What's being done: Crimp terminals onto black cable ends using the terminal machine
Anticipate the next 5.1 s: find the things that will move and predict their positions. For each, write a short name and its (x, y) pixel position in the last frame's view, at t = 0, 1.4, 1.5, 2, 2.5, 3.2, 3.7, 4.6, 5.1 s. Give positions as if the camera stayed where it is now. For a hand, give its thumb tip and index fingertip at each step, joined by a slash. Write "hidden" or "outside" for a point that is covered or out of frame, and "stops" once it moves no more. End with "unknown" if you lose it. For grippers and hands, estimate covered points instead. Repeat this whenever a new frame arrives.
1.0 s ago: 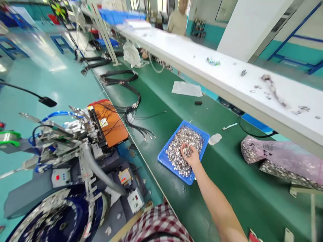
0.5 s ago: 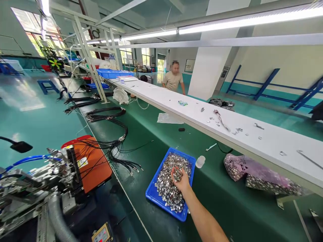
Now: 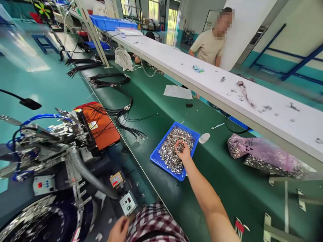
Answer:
handful of silver metal terminals: (180, 147) (178, 145) (177, 145) (180, 146) (118, 172) outside outside hidden hidden
left hand: (138, 205)/(138, 209) (176, 138)/(178, 140) (174, 138)/(176, 139) (177, 138)/(179, 140) (108, 164)/(114, 164) outside/(10, 233) outside/(11, 233) (85, 182)/(92, 179) (177, 135)/(176, 132)
right hand: (183, 139)/(179, 139) (184, 142)/(181, 141) (183, 142)/(181, 141) (186, 143)/(184, 142) (132, 161)/(125, 161) (32, 217)/(22, 225) (12, 240)/(10, 237) (146, 154)/(147, 151) (181, 135)/(181, 133)

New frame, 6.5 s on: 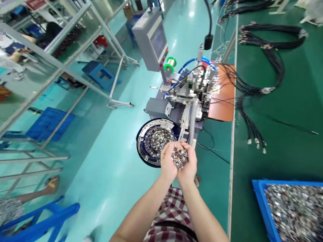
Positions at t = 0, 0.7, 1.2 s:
left hand: (175, 144)/(181, 151) (150, 130)/(155, 131) (156, 139)/(154, 137)
right hand: (189, 147)/(183, 148) (152, 138)/(151, 132) (173, 149)/(172, 143)

